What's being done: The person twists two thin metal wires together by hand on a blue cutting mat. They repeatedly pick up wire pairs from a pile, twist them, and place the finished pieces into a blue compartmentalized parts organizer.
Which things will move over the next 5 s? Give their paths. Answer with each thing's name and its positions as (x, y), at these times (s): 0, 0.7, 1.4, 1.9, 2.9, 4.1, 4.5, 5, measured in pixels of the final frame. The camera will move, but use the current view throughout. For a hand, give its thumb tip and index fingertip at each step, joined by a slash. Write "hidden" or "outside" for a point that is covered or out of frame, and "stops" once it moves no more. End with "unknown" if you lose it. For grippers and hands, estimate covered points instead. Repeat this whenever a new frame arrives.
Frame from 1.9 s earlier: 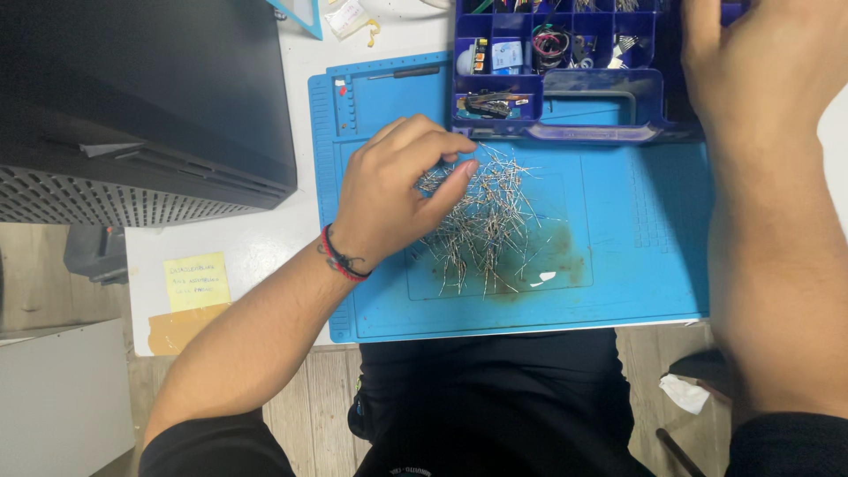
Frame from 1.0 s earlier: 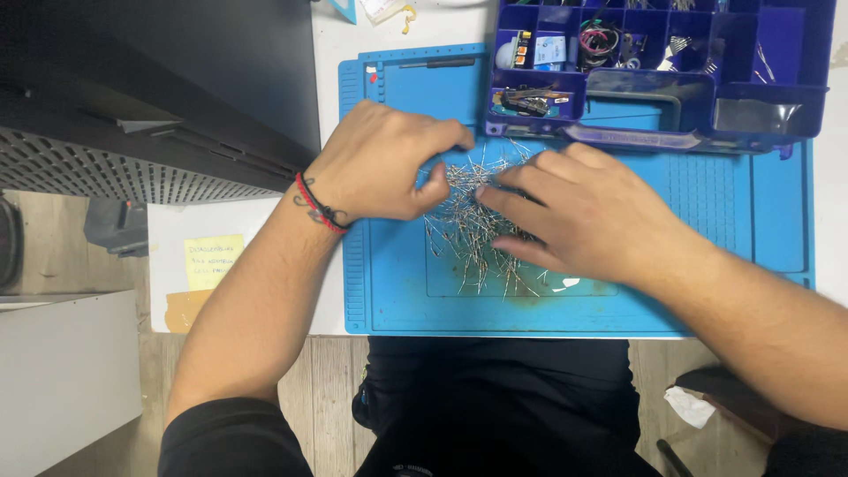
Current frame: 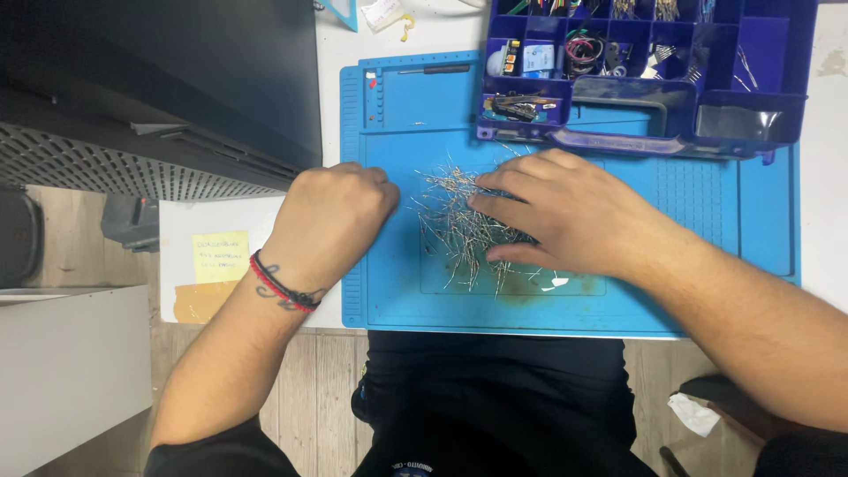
thin metal wire piece: hidden (517, 172) (507, 187) (511, 195) (510, 191) (515, 188) stops
left hand: (360, 207)/(366, 218) (505, 163)/(498, 173) (505, 189)/(506, 184) stops
right hand: (489, 259)/(474, 202) (523, 175)/(530, 170) (516, 184)/(515, 186) (513, 192)/(522, 196) (517, 184)/(521, 193) (511, 193)/(519, 181) (508, 189)/(514, 186) (519, 180)/(517, 187)

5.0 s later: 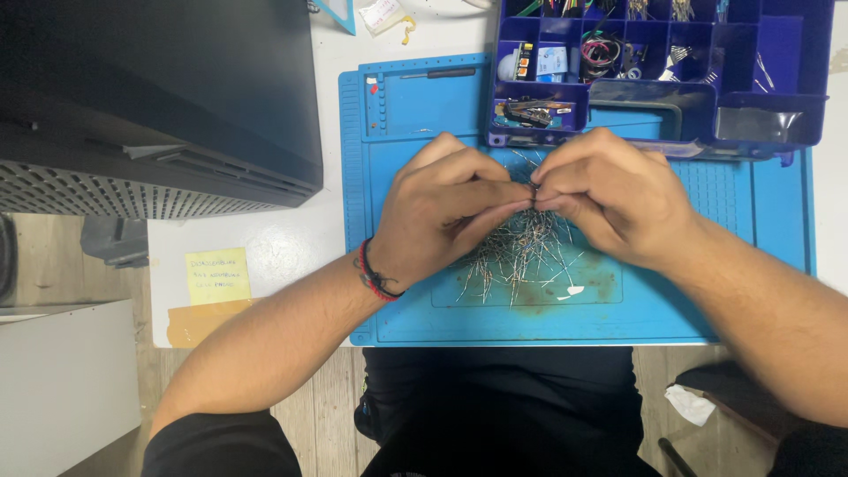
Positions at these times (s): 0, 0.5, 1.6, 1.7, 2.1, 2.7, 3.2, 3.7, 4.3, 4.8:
left hand: (522, 200)/(529, 195) (523, 200)/(531, 195) (524, 201)/(536, 195) (524, 201)/(534, 196) (522, 204)/(530, 199) (524, 206)/(530, 198) (522, 203)/(525, 198) (525, 207)/(529, 191) (523, 208)/(525, 189) (509, 181)/(514, 163)
right hand: (536, 190)/(533, 197) (533, 191)/(532, 194) (538, 191)/(536, 192) (537, 191)/(536, 192) (533, 194)/(532, 197) (534, 195)/(533, 198) (530, 211)/(530, 168) (519, 222)/(525, 158) (516, 223)/(520, 162) (622, 49)/outside

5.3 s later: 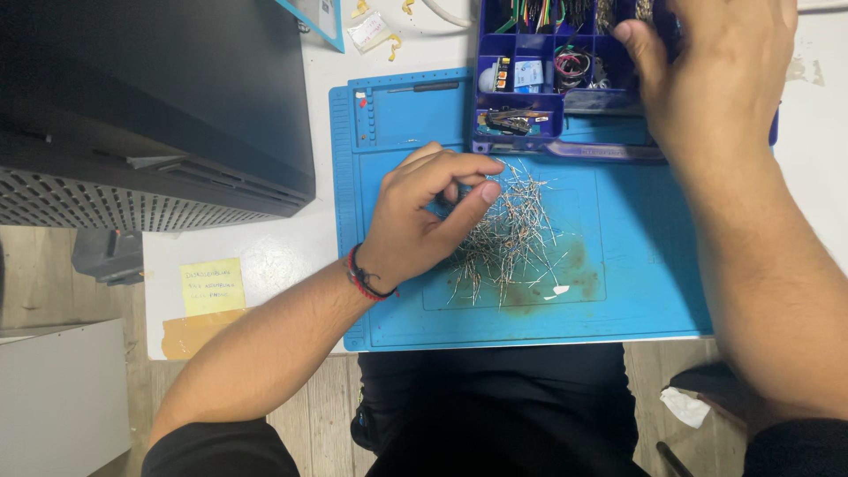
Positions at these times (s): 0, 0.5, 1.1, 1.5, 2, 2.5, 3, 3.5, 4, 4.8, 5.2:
left hand: (494, 188)/(498, 173) (421, 139)/(435, 125) (414, 186)/(408, 192) (410, 184)/(391, 210) (437, 200)/(428, 201) (483, 190)/(468, 187) (496, 202)/(489, 196) (489, 192)/(487, 192) (492, 194)/(478, 192) (442, 207)/(446, 197) (451, 189)/(439, 199)
right hand: (626, 30)/(663, 11) (585, 97)/(638, 93) (513, 255)/(567, 239) (505, 248)/(549, 230) (503, 238)/(522, 213) (496, 218)/(499, 192) (510, 199)/(518, 194) (521, 186)/(524, 187) (708, 20)/(727, 27) (627, 91)/(691, 104) (531, 190)/(543, 158)

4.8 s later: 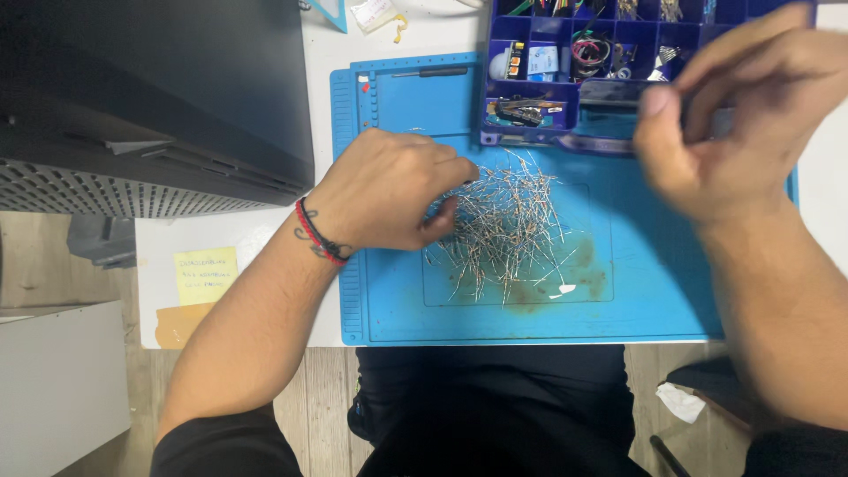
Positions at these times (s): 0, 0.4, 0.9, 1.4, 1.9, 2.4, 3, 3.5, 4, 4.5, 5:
thin metal wire piece: hidden hidden (506, 194) (514, 197) (520, 194) (522, 197) (523, 198) (520, 199) (524, 198) (517, 196) (522, 211)
left hand: (447, 198)/(451, 188) (457, 180)/(444, 190) (498, 196)/(494, 197) (499, 195)/(505, 198) (504, 204)/(515, 193) (501, 204)/(512, 199) (507, 213)/(518, 199) (505, 210)/(503, 207) (504, 210)/(515, 199) (502, 197)/(504, 195) (503, 208)/(506, 208)
right hand: (650, 80)/(719, 96) (541, 184)/(556, 150) (515, 194)/(521, 191) (521, 195)/(527, 190) (524, 196)/(530, 188) (522, 202)/(537, 191) (521, 208)/(538, 195) (522, 211)/(536, 196) (520, 206)/(537, 191) (517, 206)/(539, 193) (522, 221)/(544, 210)

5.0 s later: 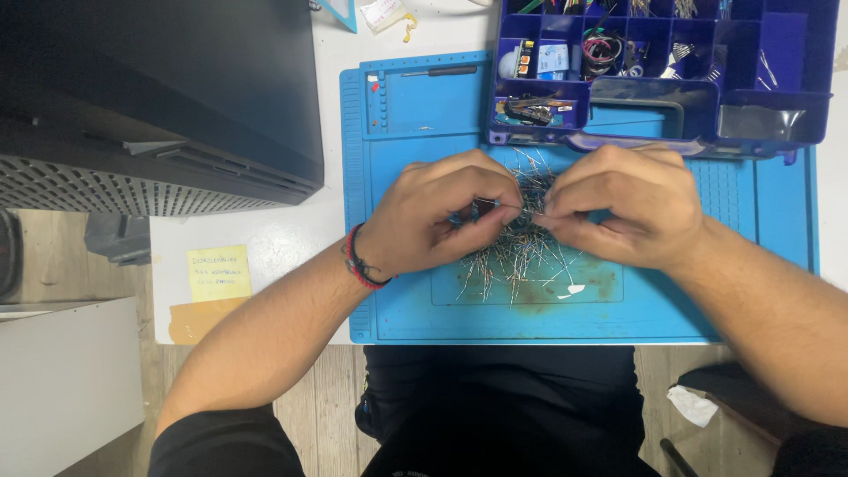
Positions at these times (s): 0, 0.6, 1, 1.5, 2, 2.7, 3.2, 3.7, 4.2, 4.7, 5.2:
thin metal wire piece: hidden hidden hidden hidden hidden hidden (514, 207) (520, 196) (527, 199) stops
left hand: (511, 208)/(515, 208) (502, 175)/(495, 119) (515, 185)/(509, 128) (476, 179)/(492, 162) (483, 214)/(515, 204) (494, 208)/(489, 212) (506, 202)/(494, 200) (504, 190)/(492, 191) (527, 212)/(521, 193) (516, 195)/(516, 194) (522, 201)/(524, 197)
right hand: (531, 221)/(553, 210) (624, 98)/(629, 107) outside/(764, 18) outside/(747, 42) (622, 92)/(611, 81) (541, 206)/(540, 177) (524, 203)/(533, 204) (534, 192)/(546, 194) (533, 200)/(542, 193) (531, 195)/(549, 183) (528, 196)/(548, 181)

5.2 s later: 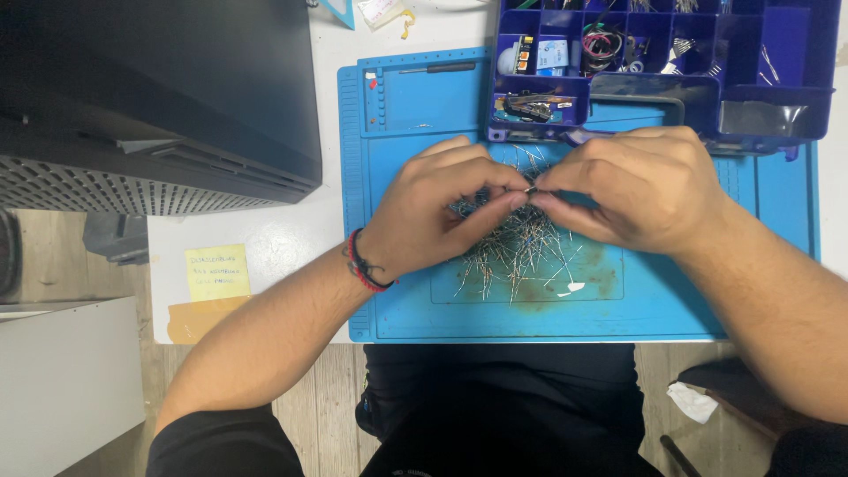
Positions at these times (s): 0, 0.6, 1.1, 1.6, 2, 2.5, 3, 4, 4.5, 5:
thin metal wire piece: (530, 191) (529, 200) (528, 203) (527, 197) (525, 198) (530, 202) (524, 213) (537, 203) (523, 189) (540, 200)
left hand: (523, 199)/(525, 195) (521, 199)/(524, 198) (519, 201)/(522, 199) (520, 196)/(518, 196) (519, 199)/(518, 201) (520, 206)/(521, 208) (523, 218)/(524, 214) (521, 210)/(518, 203) (508, 197)/(498, 190) (523, 210)/(519, 207)
right hand: (529, 194)/(549, 179) (533, 205)/(540, 192) (536, 200)/(535, 196) (533, 203)/(534, 190) (536, 200)/(530, 195) (542, 198)/(538, 198) (535, 205)/(530, 200) (539, 204)/(553, 201) (583, 164)/(577, 170) (555, 201)/(563, 194)

